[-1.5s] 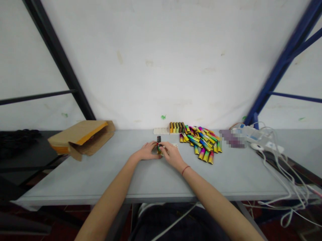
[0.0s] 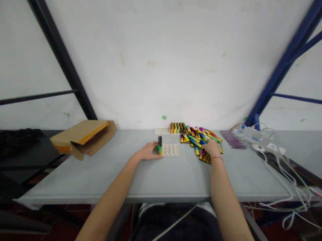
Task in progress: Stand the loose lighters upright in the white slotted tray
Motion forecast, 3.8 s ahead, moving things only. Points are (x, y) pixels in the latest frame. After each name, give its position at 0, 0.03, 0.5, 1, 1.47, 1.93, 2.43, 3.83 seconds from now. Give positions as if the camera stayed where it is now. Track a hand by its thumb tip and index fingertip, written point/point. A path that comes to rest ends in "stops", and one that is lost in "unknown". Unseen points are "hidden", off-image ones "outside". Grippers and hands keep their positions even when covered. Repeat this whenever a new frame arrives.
white slotted tray: (170, 150) (170, 150) (169, 150) (170, 150) (169, 150) (171, 151) (172, 154) (174, 155)
blue and yellow lighter: (204, 143) (204, 143) (198, 134) (185, 140) (187, 141) (185, 140) (183, 140) (169, 144)
right hand: (205, 146)/(204, 145) (205, 146)/(204, 145) (195, 133)/(196, 133) (186, 133)/(184, 143) (190, 134)/(187, 143) unknown

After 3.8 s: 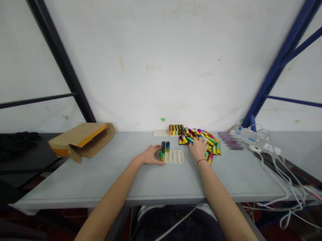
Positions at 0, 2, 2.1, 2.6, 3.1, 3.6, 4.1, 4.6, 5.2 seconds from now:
blue and yellow lighter: (191, 140) hidden hidden (188, 142) (188, 142) (174, 144) (169, 147) stops

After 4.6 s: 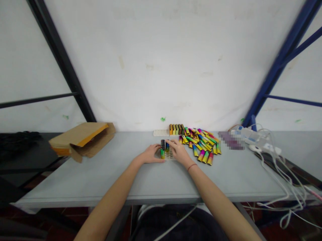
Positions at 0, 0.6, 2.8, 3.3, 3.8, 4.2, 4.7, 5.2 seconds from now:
blue and yellow lighter: hidden (190, 139) hidden (191, 142) (182, 140) (170, 145) (167, 146) (167, 148)
right hand: (171, 146)/(164, 141) (188, 140)/(186, 138) unknown

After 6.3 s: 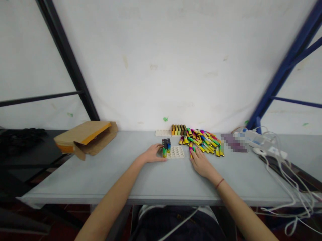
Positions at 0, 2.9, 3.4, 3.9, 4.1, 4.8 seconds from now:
red and yellow lighter: hidden hidden hidden (192, 145) (191, 145) (171, 149)

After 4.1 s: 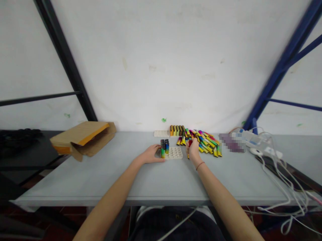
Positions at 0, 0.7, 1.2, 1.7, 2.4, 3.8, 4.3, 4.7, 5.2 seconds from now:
red and yellow lighter: (190, 145) (169, 150) stops
green and yellow lighter: hidden hidden (193, 155) (193, 155) (194, 141) hidden hidden hidden (174, 147)
right hand: (193, 136)/(189, 143) (172, 146)/(169, 146) (170, 148)/(167, 145) (192, 146)/(195, 149) (192, 137)/(192, 136) unknown

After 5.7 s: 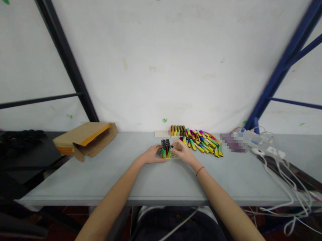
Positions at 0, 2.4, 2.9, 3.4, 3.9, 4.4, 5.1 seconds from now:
magenta and yellow lighter: hidden hidden hidden (195, 144) (177, 146) (173, 146) (172, 146)

